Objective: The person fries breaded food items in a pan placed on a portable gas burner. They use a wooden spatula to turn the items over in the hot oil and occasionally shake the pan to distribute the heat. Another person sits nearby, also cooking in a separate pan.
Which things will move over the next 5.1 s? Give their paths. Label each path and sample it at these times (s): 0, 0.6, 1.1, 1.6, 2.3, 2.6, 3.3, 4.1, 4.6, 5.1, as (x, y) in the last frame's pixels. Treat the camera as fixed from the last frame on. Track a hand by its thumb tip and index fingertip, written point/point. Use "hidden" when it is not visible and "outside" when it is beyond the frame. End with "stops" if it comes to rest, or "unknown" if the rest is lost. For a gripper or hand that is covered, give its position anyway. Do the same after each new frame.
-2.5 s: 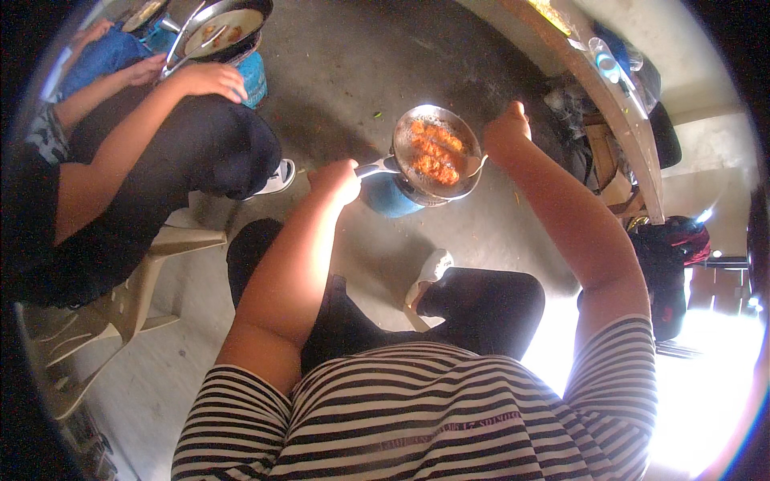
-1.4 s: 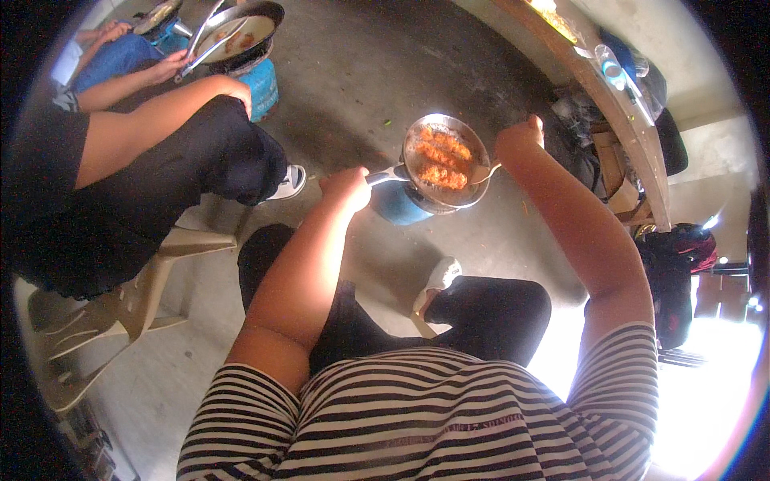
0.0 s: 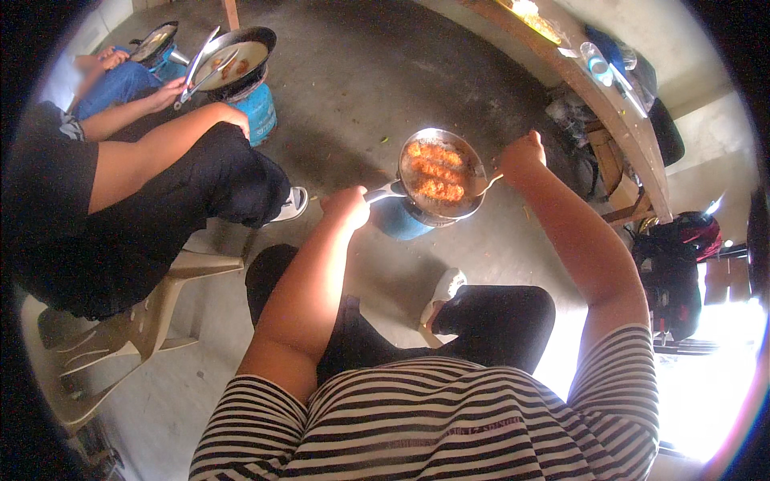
wooden-handled spatula: (491, 180) (495, 180) (504, 174) (493, 181) (493, 177) (499, 173) (497, 178) (491, 185) (488, 205) (476, 200)
left hand: (363, 203)/(363, 198) (366, 196)/(347, 176) (363, 142)/(383, 144) (364, 171)/(355, 165) (363, 183)/(351, 177) (367, 186)/(352, 179) (372, 192)/(354, 183) (375, 197)/(355, 185) (376, 200)/(355, 187) (381, 201)/(361, 188)
right hand: (511, 169)/(519, 163) (516, 166)/(520, 162) (536, 167)/(542, 168) (525, 171)/(529, 170) (512, 167)/(520, 163) (514, 160)/(521, 156) (524, 163)/(528, 162) (521, 172)/(525, 172) (523, 192)/(530, 183) (522, 184)/(527, 181)

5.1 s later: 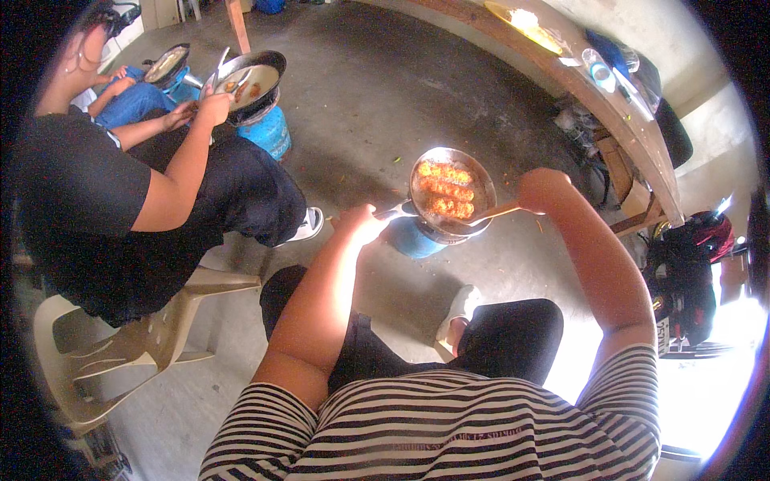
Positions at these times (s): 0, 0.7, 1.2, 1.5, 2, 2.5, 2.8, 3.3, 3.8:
wooden-handled spatula: (484, 218) (475, 165) (469, 157) (465, 163) (460, 166) (455, 165) (459, 166) (453, 177) (458, 180)
left hand: (392, 222)/(372, 210) (386, 221)/(368, 213) (389, 220)/(370, 210) (390, 221)/(371, 210) (383, 221)/(372, 214) (378, 224)/(372, 218) stops
right hand: (528, 200)/(533, 197) (528, 178)/(532, 175) (516, 165)/(520, 158) (506, 172)/(508, 166) (507, 178)/(502, 169) (499, 174)/(493, 169) (505, 172)/(499, 168) (498, 180)/(492, 174) (510, 186)/(503, 180)

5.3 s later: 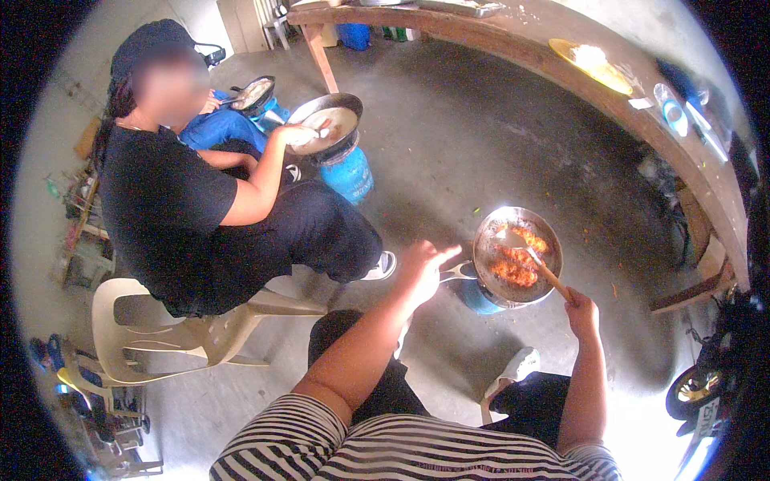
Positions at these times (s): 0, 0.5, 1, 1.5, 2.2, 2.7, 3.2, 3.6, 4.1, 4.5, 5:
wooden-handled spatula: (538, 261) (541, 263) (546, 257) (532, 255) (534, 256) (535, 263) (528, 278) (552, 263) (557, 276) (552, 293) (549, 295)
left hand: (438, 265)/(457, 249) (438, 266)/(454, 242) (438, 271)/(443, 254) (437, 273)/(441, 258) (438, 277)/(430, 263) stops
right hand: (568, 306)/(570, 290) (568, 306)/(570, 290) (574, 302)/(575, 288) (567, 302)/(558, 284) (573, 300)/(567, 282) (577, 304)/(570, 286) (579, 312)/(572, 296) (579, 303)/(582, 299) (589, 312)/(591, 311) (592, 326)/(596, 336) (591, 325)/(590, 327)

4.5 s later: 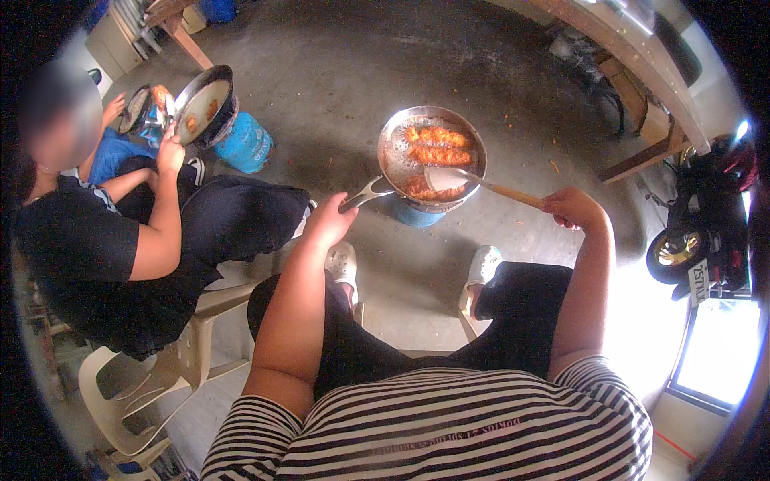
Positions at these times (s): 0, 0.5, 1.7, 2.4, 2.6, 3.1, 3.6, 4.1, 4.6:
wooden-handled spatula: (485, 183) (482, 186) (486, 154) (486, 155) (488, 152) (481, 161) (481, 161) (480, 149) (471, 158)
right hand: (541, 206)/(550, 216) (540, 205)/(540, 208) (529, 185)/(534, 182) (529, 185)/(533, 183) (530, 184)/(534, 183) (525, 187)/(529, 186) (529, 187)/(532, 187) (520, 179)/(523, 178) (512, 184)/(517, 185)

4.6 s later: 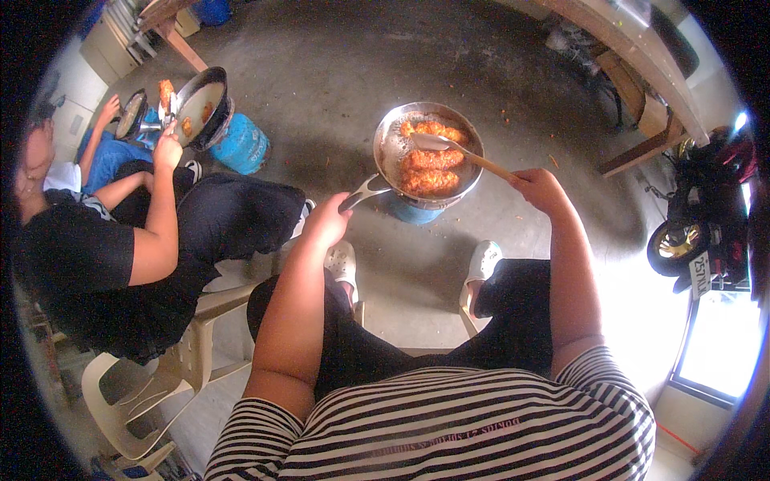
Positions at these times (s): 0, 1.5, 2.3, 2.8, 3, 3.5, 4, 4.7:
wooden-handled spatula: (467, 154) (469, 151) (479, 135) (479, 144) (481, 144) (458, 153) (461, 140) (479, 134)
breaded food roll: (433, 130) (432, 130) (431, 132) (427, 145) (426, 143) (427, 140) (426, 135) (431, 131)
right hand: (509, 179)/(514, 179) (511, 177)/(515, 177) (511, 162)/(514, 164) (527, 172)/(532, 175) (526, 172)/(531, 174) (498, 171)/(504, 173) (502, 164)/(506, 163) (513, 161)/(518, 161)

